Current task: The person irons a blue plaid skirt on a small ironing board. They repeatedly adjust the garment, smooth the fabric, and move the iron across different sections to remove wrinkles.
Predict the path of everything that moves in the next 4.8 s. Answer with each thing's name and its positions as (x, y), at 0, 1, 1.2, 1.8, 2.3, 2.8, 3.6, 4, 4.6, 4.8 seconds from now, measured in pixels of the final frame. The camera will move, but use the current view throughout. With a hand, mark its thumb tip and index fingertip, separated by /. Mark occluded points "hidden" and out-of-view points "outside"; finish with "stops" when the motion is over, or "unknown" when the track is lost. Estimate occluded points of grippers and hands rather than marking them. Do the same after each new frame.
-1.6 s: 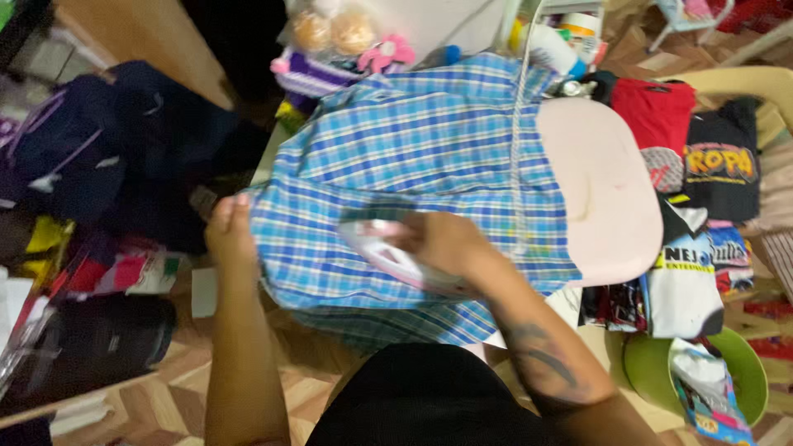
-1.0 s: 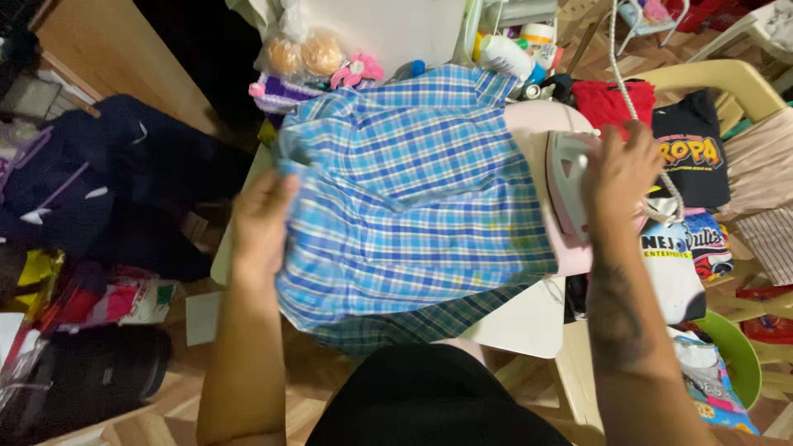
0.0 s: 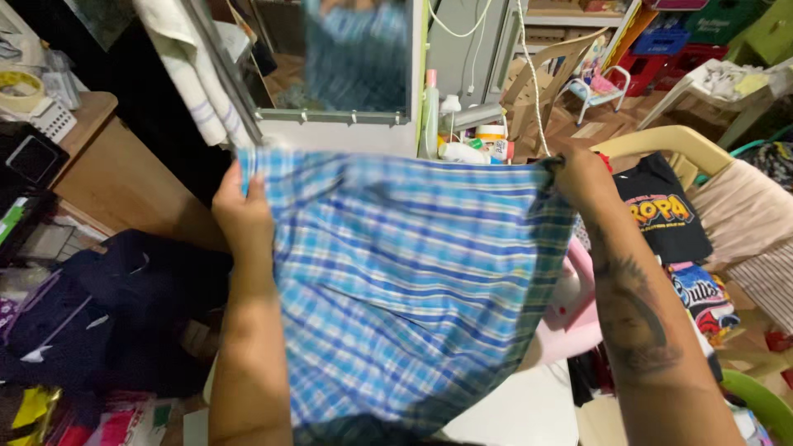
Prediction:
blue plaid skirt: (409, 285) (406, 184) (406, 184) (406, 184) (406, 184) (355, 294) (381, 313) (379, 294) (364, 295) (360, 299)
pink and white iron: (572, 285) (572, 285) (572, 285) (572, 285) (572, 285) (572, 285) (572, 285) (572, 285) (618, 289) (530, 322)
left hand: (260, 177)/(248, 155) outside (425, 2)/outside (433, 16)/outside (374, 191)/(381, 178) (291, 309)/(239, 271) (290, 361)/(273, 318) (324, 309)/(325, 296) (242, 297)/(247, 293) (247, 295)/(256, 292)
right hand: (558, 170)/(556, 154) outside outside outside (462, 177)/(453, 163) (479, 331)/(504, 315) (564, 328)/(585, 329) (568, 244)/(587, 234) (603, 256)/(621, 267) (535, 306)/(529, 279)

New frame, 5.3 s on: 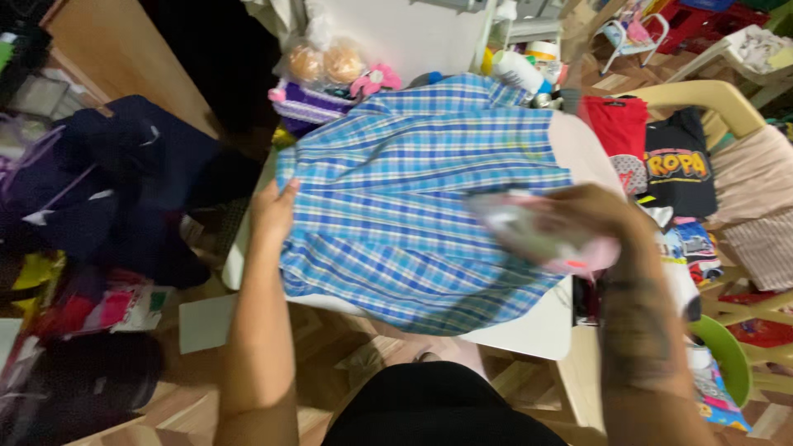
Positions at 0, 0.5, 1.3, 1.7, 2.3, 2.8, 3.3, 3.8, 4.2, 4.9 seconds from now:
blue plaid skirt: (419, 204) (433, 208) (425, 204) (443, 205) (457, 199) (436, 197) (436, 195) (446, 194) (454, 213) (438, 212)
pink and white iron: (545, 230) (423, 232) (558, 219) (625, 174) (648, 170) stops
left hand: (297, 182)/(294, 186) (314, 194)/(314, 191) (346, 208)/(333, 201) (390, 204)/(383, 190) (418, 82)/(426, 67) (406, 123)/(400, 124) (422, 226)/(424, 205) (452, 263)/(440, 215) (406, 286)/(373, 256) (326, 152)/(333, 148)
right hand: (540, 215)/(538, 211) (418, 213)/(414, 210) (543, 209)/(530, 206) (616, 163)/(623, 152) (596, 191)/(600, 196) (592, 126)/(609, 124) (538, 247)/(550, 245) (542, 245)/(525, 244) (610, 257)/(597, 249) (640, 227)/(640, 211)

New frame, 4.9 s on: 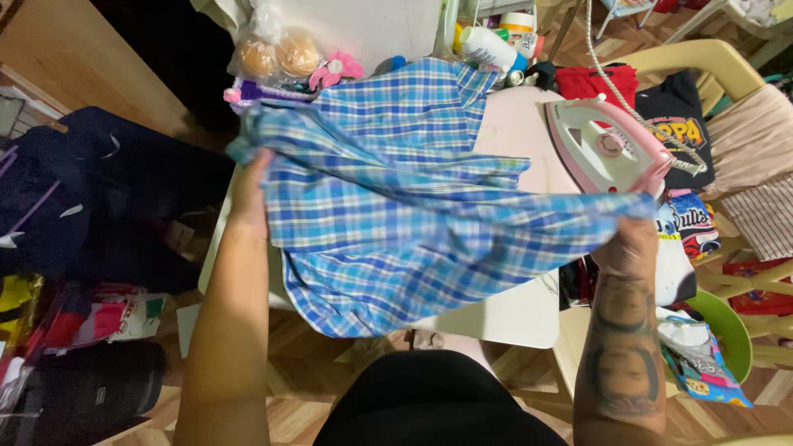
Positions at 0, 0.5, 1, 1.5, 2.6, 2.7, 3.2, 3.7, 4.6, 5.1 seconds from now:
blue plaid skirt: (409, 208) (404, 201) (404, 196) (397, 193) (383, 195) (389, 193) (379, 196) stops
pink and white iron: (607, 149) (607, 149) (607, 149) (585, 140) (512, 245) (540, 247) (494, 238) (437, 242) (541, 226) (533, 230)
left hand: (281, 154)/(294, 149) (309, 203)/(314, 188) (301, 165)/(294, 150) (277, 187)/(276, 175) (251, 185)/(245, 178) (253, 190)/(247, 182) (274, 220)/(256, 207) (263, 208)/(262, 188) (271, 206)/(269, 194) (337, 208)/(332, 190)
right hand: (610, 213)/(611, 197) (504, 176)/(514, 178) (518, 144)/(546, 109) (598, 122)/(621, 104) (510, 229)/(511, 222) (537, 228)/(534, 225) (495, 230)/(486, 220) (442, 239)/(433, 218) (537, 210)/(536, 210) (536, 216)/(530, 212)

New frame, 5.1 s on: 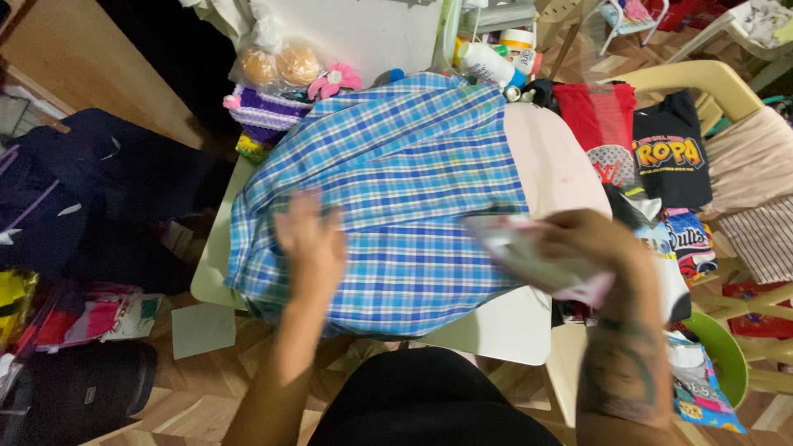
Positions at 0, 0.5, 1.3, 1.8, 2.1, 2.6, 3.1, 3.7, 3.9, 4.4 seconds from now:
pink and white iron: (539, 254) (576, 185) (591, 190) (591, 190) (591, 190) (591, 190) (600, 208) (415, 284) (450, 284) (424, 272)
left hand: (342, 226)/(337, 207) (448, 288)/(443, 245) (333, 232)/(340, 227) (291, 276)/(297, 258) (257, 233)/(257, 236) (258, 248)/(253, 239) (258, 247)/(246, 223) (254, 244)/(234, 225) (253, 245)/(239, 231) (243, 241)/(230, 231)
right hand: (541, 239)/(535, 233) (577, 163)/(581, 143) (557, 243)/(554, 234) (536, 269)/(530, 262) (470, 204)/(476, 176) (524, 183)/(548, 151) (603, 156)/(627, 182) (413, 273)/(409, 251) (448, 260)/(448, 251) (438, 266)/(423, 247)

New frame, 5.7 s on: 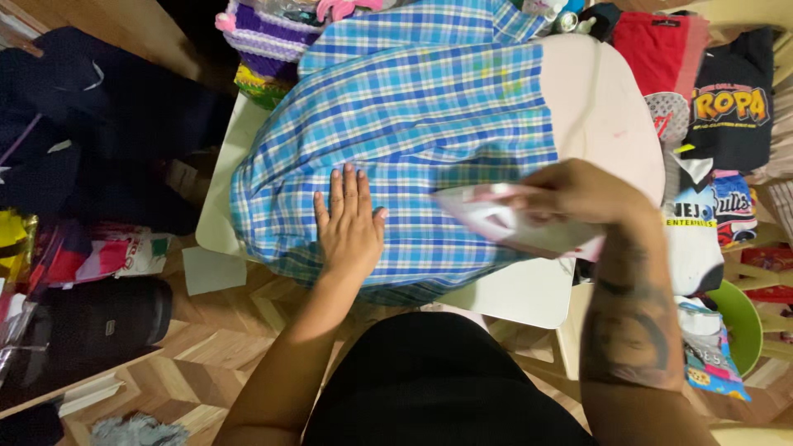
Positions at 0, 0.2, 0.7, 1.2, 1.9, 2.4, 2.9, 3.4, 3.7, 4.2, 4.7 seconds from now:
blue plaid skirt: (396, 155) (396, 155) (396, 155) (405, 172) (421, 146) (422, 161) (437, 164) (429, 167) (418, 168) (397, 154) (394, 151)
pink and white iron: (520, 219) (531, 220) (619, 157) (639, 175) (639, 175) (639, 175) (639, 175) (639, 175) (639, 175) (639, 175) (615, 159)
left hand: (385, 209)/(361, 172) (385, 208)/(362, 171) (368, 218)/(359, 189) (290, 212)/(286, 208) (327, 166)/(322, 142) (344, 153)/(359, 151) (354, 205)/(361, 166) (358, 236)/(356, 198) (342, 215)/(338, 195) (259, 129)/(267, 112) (260, 143)/(257, 106)
right hand: (515, 203)/(512, 201) (535, 206)/(525, 194) (617, 123)/(635, 104) (570, 177)/(581, 184) (524, 193)/(561, 169) (531, 249)/(533, 253) (563, 256)/(569, 257) (581, 248)/(577, 249) (573, 247)/(588, 234) (521, 157)/(531, 130) (630, 127)/(648, 130)

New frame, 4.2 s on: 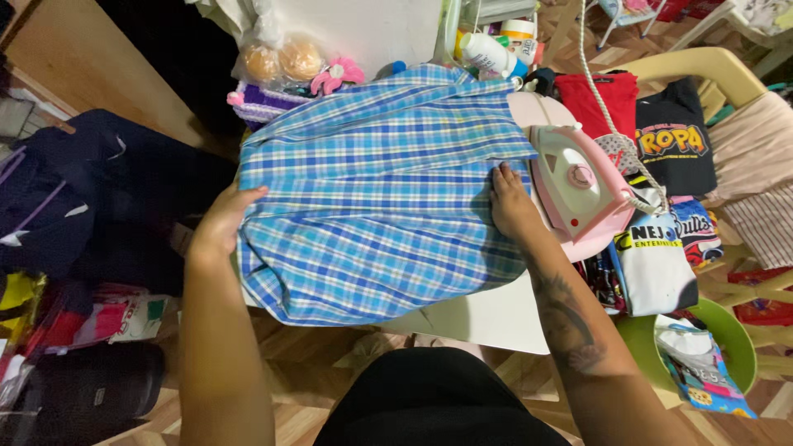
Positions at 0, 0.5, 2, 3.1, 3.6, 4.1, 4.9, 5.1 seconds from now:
blue plaid skirt: (384, 198) (382, 195) (375, 200) (359, 205) (365, 208) (376, 199) stops
pink and white iron: (579, 181) (561, 177) (465, 267) (418, 214) (454, 216) (527, 218) (571, 183) (581, 190)
left hand: (264, 187)/(268, 174) (266, 198)/(261, 169) (243, 192)/(232, 178) (231, 207)/(215, 180) (242, 212)/(224, 182) (392, 237)/(375, 208) (375, 248)/(378, 228) (343, 248)/(346, 220)
right hand: (491, 191)/(495, 168) (573, 156)/(589, 157) (480, 265)/(462, 244) (437, 211)/(419, 196) (454, 208)/(444, 194) (527, 213)/(519, 203) (556, 172)/(568, 151) (511, 225)/(523, 208)

